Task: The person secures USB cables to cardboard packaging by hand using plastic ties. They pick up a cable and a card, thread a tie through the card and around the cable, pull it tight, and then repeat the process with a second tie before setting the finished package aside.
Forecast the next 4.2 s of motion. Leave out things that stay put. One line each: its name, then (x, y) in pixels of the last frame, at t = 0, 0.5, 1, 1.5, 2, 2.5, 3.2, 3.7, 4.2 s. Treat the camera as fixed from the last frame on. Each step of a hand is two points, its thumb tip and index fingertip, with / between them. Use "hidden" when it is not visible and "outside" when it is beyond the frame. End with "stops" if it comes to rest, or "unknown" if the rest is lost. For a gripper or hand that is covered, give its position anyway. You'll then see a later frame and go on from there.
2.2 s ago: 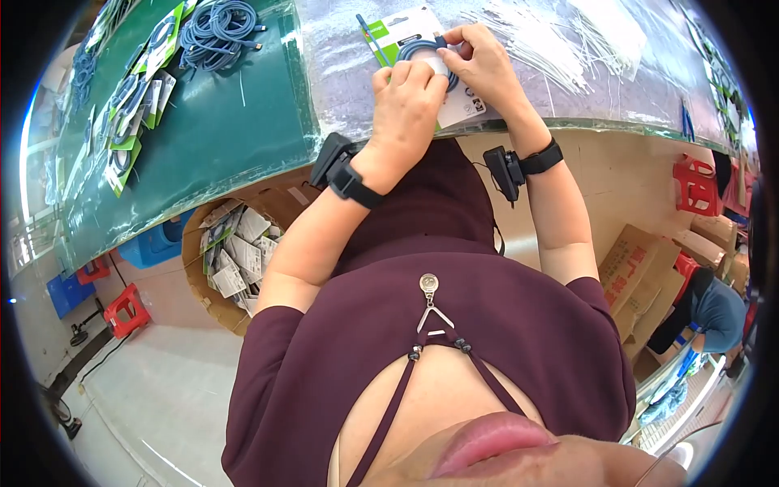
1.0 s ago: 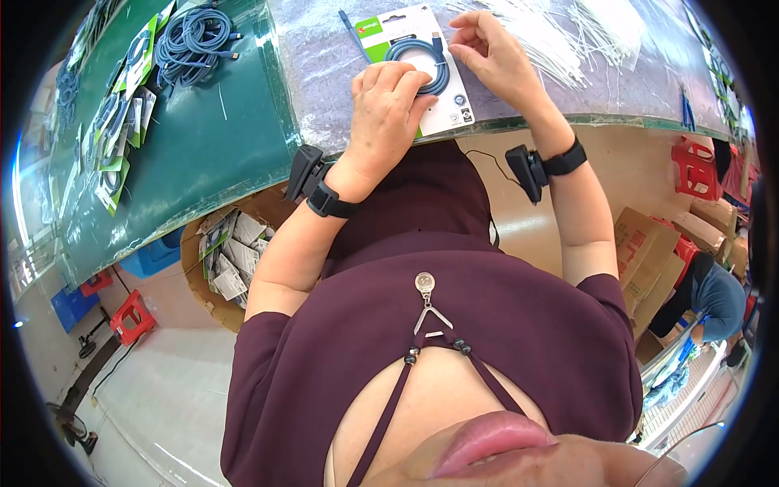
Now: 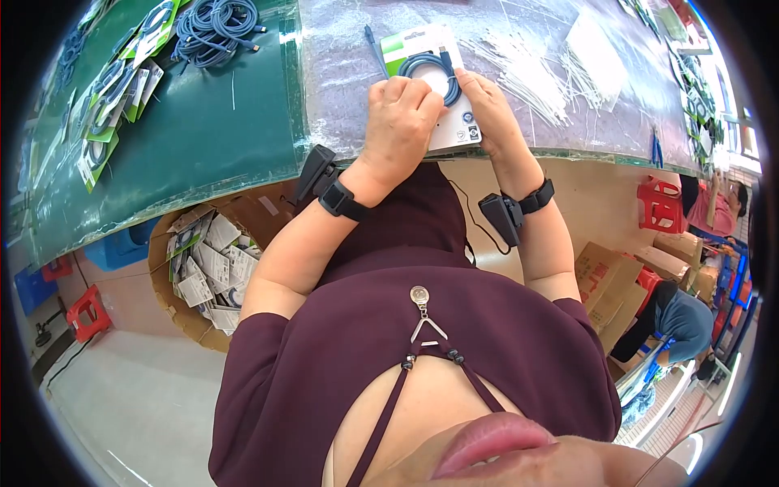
left hand: (442, 111)/(439, 104) (441, 97)/(438, 92) (441, 107)/(442, 104) (438, 102)/(436, 98) (440, 107)/(436, 104) (447, 98)/(440, 102) (430, 106)/(433, 99) (414, 69)/(417, 50) (430, 70)/(444, 61)
right hand: (458, 69)/(442, 80) (464, 77)/(447, 79) (455, 75)/(442, 85) (451, 93)/(441, 79) (454, 92)/(441, 80) (450, 94)/(440, 82) (451, 90)/(440, 81) (458, 88)/(446, 76) (450, 90)/(446, 82)

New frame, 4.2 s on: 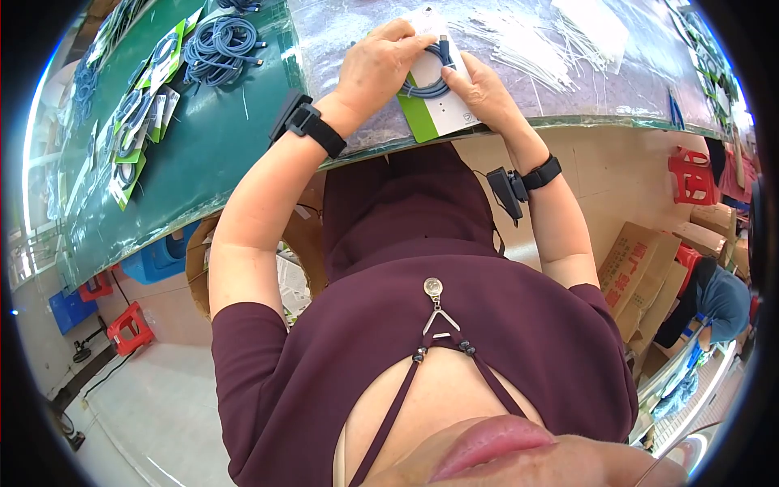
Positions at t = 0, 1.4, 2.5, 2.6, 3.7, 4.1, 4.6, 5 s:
white and green packaging card: (428, 77) (440, 55) (444, 52) (442, 53) (460, 52) (438, 61) (435, 60) (422, 61)
coiled blue USB cable: (425, 69) (441, 55) (440, 57) (439, 56) (464, 47) (442, 62) (436, 66) (439, 69)
left hand: (417, 54)/(429, 43) (452, 71)/(442, 60) (455, 89)/(447, 76) (450, 88)/(447, 78) (389, 58)/(387, 54) (393, 39)/(390, 14) (390, 43)/(402, 29) (403, 59)/(413, 48)
right hand: (443, 71)/(440, 64) (477, 50)/(453, 54) (478, 50)/(462, 55) (477, 51)/(460, 53) (491, 58)/(474, 40) (474, 60)/(455, 43) (462, 55)/(448, 45) (462, 42)/(476, 27)

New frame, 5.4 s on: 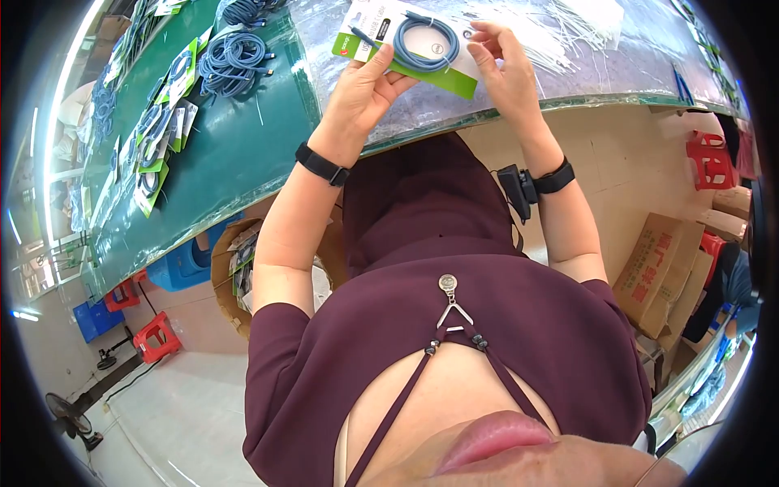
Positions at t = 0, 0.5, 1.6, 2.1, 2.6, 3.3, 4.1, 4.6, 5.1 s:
white and green packaging card: (410, 46) (417, 68) (412, 66) (418, 69) (421, 73) (430, 83) (422, 77) (418, 89) (416, 84)
coiled blue USB cable: (425, 43) (420, 63) (425, 59) (425, 66) (441, 68) (452, 76) (442, 74) (431, 80) (431, 73)
left hand: (387, 43)/(399, 36) (394, 81)/(385, 70) (429, 93)/(426, 90) (412, 84)/(416, 68) (420, 102)/(436, 100) (424, 98)/(431, 83) (414, 94)/(423, 79) (397, 68)/(388, 68) (413, 65)/(404, 60)
right hand: (458, 52)/(469, 30) (448, 63)/(441, 54) (444, 89)/(440, 81) (433, 89)/(431, 80) (456, 86)/(454, 78) (448, 107)/(465, 47) (448, 58)/(444, 41) (438, 61)/(435, 49) (440, 54)/(435, 42)

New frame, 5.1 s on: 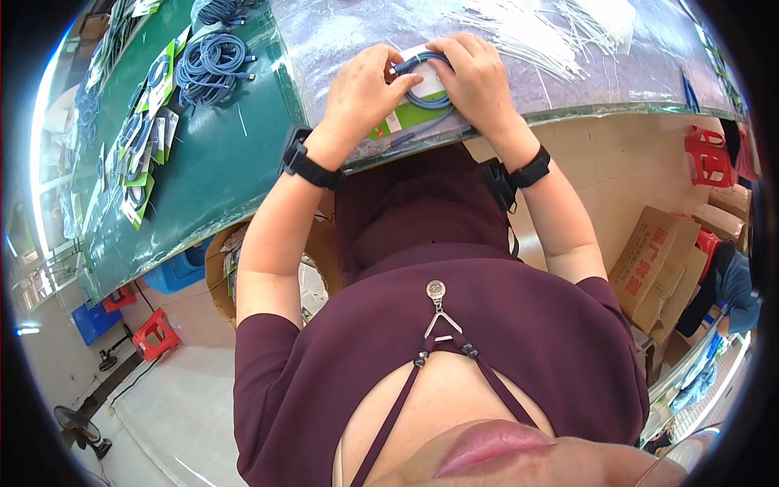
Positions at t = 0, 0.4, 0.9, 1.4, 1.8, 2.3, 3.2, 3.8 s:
left hand: (408, 72)/(398, 65) (413, 72)/(398, 65) (409, 70)/(395, 63) (403, 72)/(391, 71) (396, 76)/(384, 78) (397, 66)/(391, 58) (386, 84)/(373, 85) (377, 82)/(372, 85)
right hand: (439, 58)/(434, 46) (435, 64)/(429, 52) (421, 65)/(403, 44) (417, 60)/(398, 36) (413, 64)/(393, 41) (411, 66)/(392, 42) (426, 69)/(418, 49) (426, 66)/(421, 56)

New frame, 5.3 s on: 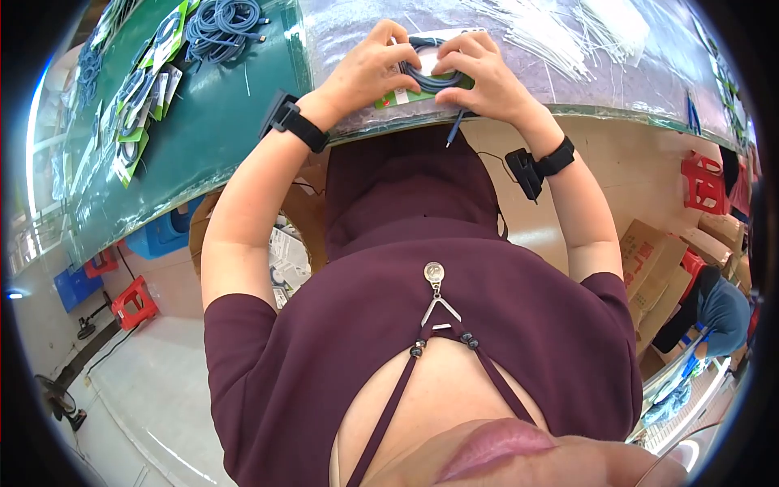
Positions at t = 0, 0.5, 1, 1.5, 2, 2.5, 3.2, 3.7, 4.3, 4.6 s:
white and green packaging card: (428, 68) (436, 60) (433, 61) (433, 39) (419, 43) (419, 51) (419, 44) (413, 33) (404, 31) (405, 28)
coiled blue USB cable: (435, 65) (431, 58) (438, 58) (460, 41) (429, 41) (440, 45) (440, 43) (437, 32) (419, 27) (415, 23)
left hand: (417, 82)/(413, 64) (418, 81)/(414, 61) (411, 86)/(417, 50) (362, 74)/(374, 70) (393, 49)/(407, 34) (402, 64)/(420, 47) (417, 73)/(422, 57) (411, 60)/(408, 39) (389, 47)/(383, 29) (386, 44)/(384, 29)
right hand: (445, 75)/(446, 61) (437, 87)/(432, 70) (439, 35)/(437, 16) (469, 17)/(469, 1) (477, 94)/(452, 44) (457, 77)/(442, 55) (450, 77)/(438, 60) (452, 62)/(443, 51) (532, 46)/(535, 46) (535, 42)/(539, 38)

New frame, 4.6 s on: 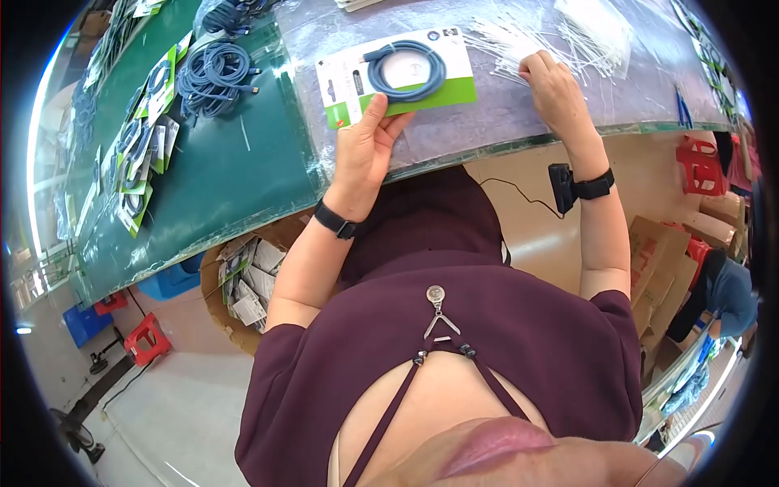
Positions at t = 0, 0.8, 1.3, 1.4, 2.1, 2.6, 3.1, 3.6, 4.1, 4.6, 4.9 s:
white and green packaging card: (396, 77) (442, 49) (323, 57) (315, 63) (315, 69) (319, 67) (324, 65) (352, 61) (419, 45) (400, 60) (396, 56)
coiled blue USB cable: (405, 71) (433, 42) hidden hidden hidden hidden hidden (327, 74) (403, 44) (423, 53) (425, 48)
white plastic zip tie: (511, 75) (497, 105) (414, 104) (407, 98) (385, 96) (386, 95) (388, 100) (393, 86) (389, 107) (412, 116) (418, 99)
left hand: (379, 96)/(375, 78) (394, 72)/(413, 70) (347, 88)/(351, 84) (344, 92)/(344, 89) (345, 96)/(347, 93) (345, 98)/(349, 92) (348, 98)/(351, 91) (354, 96)/(361, 90) (369, 78)/(403, 68) (395, 94)/(395, 74) (396, 93)/(396, 71)
right hand: (524, 72)/(527, 68) (498, 99)/(495, 87) (456, 101)/(449, 86) (448, 102)/(438, 89) (435, 91)/(423, 84) (434, 91)/(424, 84) (432, 91)/(422, 84) (432, 79)/(425, 71) (447, 75)/(445, 64) (455, 106)/(438, 100) (437, 106)/(422, 99)

